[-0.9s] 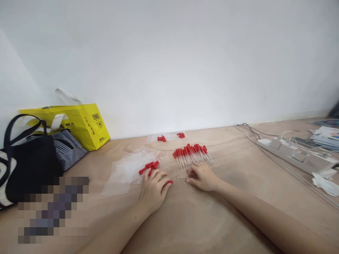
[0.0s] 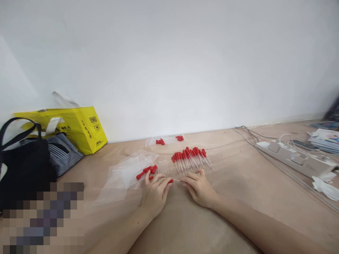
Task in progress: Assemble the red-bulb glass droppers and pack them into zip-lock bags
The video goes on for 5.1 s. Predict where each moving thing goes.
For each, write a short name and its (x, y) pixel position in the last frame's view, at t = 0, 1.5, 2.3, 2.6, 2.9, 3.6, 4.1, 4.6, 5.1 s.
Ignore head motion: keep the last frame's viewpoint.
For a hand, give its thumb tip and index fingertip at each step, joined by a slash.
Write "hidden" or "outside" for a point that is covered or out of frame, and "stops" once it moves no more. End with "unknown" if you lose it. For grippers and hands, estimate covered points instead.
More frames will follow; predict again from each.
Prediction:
red rubber bulb: (169, 181) (170, 189) (168, 184) (167, 178) (172, 159) hidden hidden (169, 160) (169, 160)
clear glass dropper tube: (181, 181) (178, 189) (177, 185) (178, 181) (174, 168) hidden hidden (174, 169) (174, 169)
red rubber bulb: hidden hidden hidden hidden (148, 179) (145, 178) (156, 180) (169, 182) (169, 182)
clear glass dropper tube: hidden hidden hidden hidden hidden hidden (169, 161) (183, 181) (179, 183)
left hand: (169, 182)/(174, 182) (173, 188)/(175, 193) (170, 185)/(172, 187) (166, 181)/(166, 174) (149, 178)/(147, 171) (149, 176)/(149, 179) (155, 181)/(157, 181) (168, 183)/(172, 184) (169, 183)/(172, 185)
right hand: (186, 184)/(180, 184) (181, 188)/(177, 191) (181, 186)/(177, 187) (183, 183)/(179, 182) (176, 168)/(175, 165) (165, 164)/(169, 165) (171, 161)/(173, 165) (192, 183)/(185, 183) (187, 185)/(181, 186)

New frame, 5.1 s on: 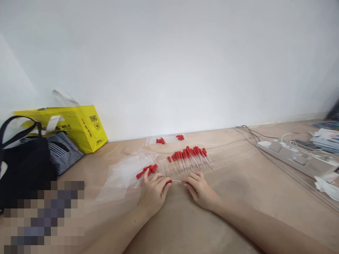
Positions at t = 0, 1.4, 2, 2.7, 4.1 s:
red rubber bulb: (169, 181) (170, 189) (169, 187) (170, 185) hidden
left hand: (169, 182)/(172, 184) (172, 188)/(174, 193) (173, 187)/(174, 188) (170, 184)/(172, 186) (166, 180)/(166, 181)
right hand: (187, 184)/(181, 185) (189, 187)/(183, 190) (187, 185)/(180, 188) (185, 187)/(180, 186) (176, 183)/(173, 177)

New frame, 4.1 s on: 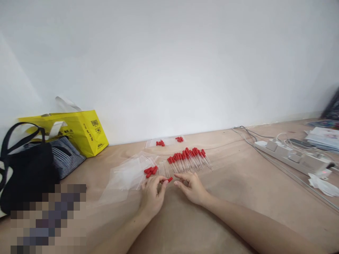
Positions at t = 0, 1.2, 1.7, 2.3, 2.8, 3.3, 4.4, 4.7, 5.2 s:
red rubber bulb: (169, 180) (187, 175) (186, 175) (187, 182) (184, 179) (184, 180) (184, 181) stops
clear glass dropper tube: hidden (160, 174) (163, 181) (173, 187) (174, 180) (175, 182) stops
left hand: (166, 181)/(166, 182) (158, 174)/(154, 176) (154, 182)/(155, 185) (171, 186)/(170, 189) (169, 181)/(174, 182) (171, 183)/(175, 184) (173, 181)/(174, 182) (173, 183)/(174, 187) (173, 184)/(175, 188)
right hand: (176, 183)/(173, 178) (186, 177)/(187, 179) (187, 176)/(182, 174) (186, 183)/(183, 183) (183, 181)/(181, 181) (182, 182)/(180, 183) (181, 182)/(179, 181) (181, 182)/(181, 183) (180, 184)/(181, 187)

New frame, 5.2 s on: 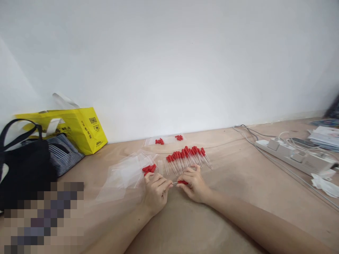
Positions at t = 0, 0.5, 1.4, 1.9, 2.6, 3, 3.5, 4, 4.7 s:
red rubber bulb: (182, 183) (183, 178) (172, 156) stops
clear glass dropper tube: (174, 183) (174, 180) (169, 169) stops
red rubber bulb: hidden hidden hidden (145, 175) (158, 178) (178, 180) (186, 175) (186, 174) (184, 179)
clear glass dropper tube: hidden hidden hidden hidden hidden hidden hidden (157, 166) (172, 179)
left hand: (171, 183)/(173, 187) (171, 180)/(173, 184) (150, 173)/(148, 174) (145, 175)/(147, 173) (158, 180)/(159, 181) (173, 180)/(172, 180) (161, 167)/(157, 171) (157, 165)/(155, 169) (165, 181)/(171, 182)
right hand: (178, 184)/(179, 186) (178, 183)/(178, 178) (170, 157)/(174, 156) (178, 164)/(180, 167) (181, 179)/(181, 180) (180, 178)/(179, 178) (185, 177)/(186, 179) (185, 177)/(187, 179) (181, 180)/(179, 181)

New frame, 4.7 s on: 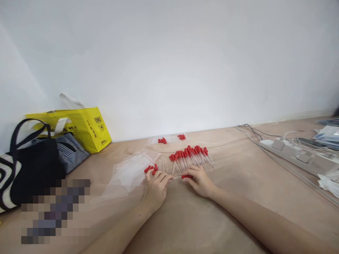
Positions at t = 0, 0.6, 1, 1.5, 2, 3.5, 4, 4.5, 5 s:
red rubber bulb: (187, 177) (186, 179) (185, 180) (184, 181) (181, 173) (176, 156) hidden hidden hidden
clear glass dropper tube: (175, 178) (177, 180) (176, 181) (176, 181) (171, 176) (179, 169) hidden hidden hidden
red rubber bulb: hidden hidden hidden hidden hidden (146, 168) (146, 169) (145, 168) (167, 181)
clear glass dropper tube: hidden hidden hidden hidden hidden hidden (164, 165) (166, 165) (182, 183)
left hand: (168, 180)/(174, 180) (169, 182)/(175, 185) (168, 183)/(175, 186) (169, 183)/(175, 186) (168, 177)/(171, 179) (150, 168)/(149, 170) (150, 171)/(147, 168) (148, 171)/(145, 168) (167, 182)/(171, 183)
right hand: (184, 179)/(182, 179) (183, 181)/(182, 183) (182, 182)/(181, 184) (180, 182)/(179, 184) (183, 181)/(180, 171) (177, 158)/(180, 162) (164, 168)/(169, 169) (167, 166)/(170, 168) (192, 182)/(194, 183)

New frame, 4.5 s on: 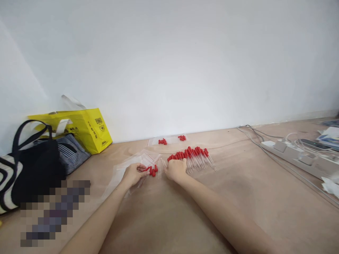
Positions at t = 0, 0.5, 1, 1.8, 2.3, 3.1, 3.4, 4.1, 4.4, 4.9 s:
red rubber bulb: (145, 169) (167, 183) (168, 181) (168, 182) (170, 185) (170, 188) (170, 186) (177, 161) (177, 157) hidden
clear glass dropper tube: (166, 166) (182, 185) (181, 183) (178, 182) (179, 184) (179, 187) (178, 186) (183, 166) (178, 166) hidden
left hand: (148, 172)/(146, 169) (167, 184)/(171, 185) (170, 183)/(169, 183) (171, 182)/(172, 184) (173, 185)/(173, 189) (174, 188)/(175, 192) (173, 187)/(174, 188) (156, 178)/(155, 167) (154, 176)/(154, 171) (155, 175)/(155, 174)
right hand: (167, 167)/(170, 170) (192, 184)/(194, 185) (185, 181)/(188, 183) (184, 182)/(181, 185) (186, 184)/(182, 185) (183, 185)/(181, 188) (181, 185)/(180, 187) (182, 167)/(180, 167) (178, 163)/(179, 162) (165, 165)/(166, 165)

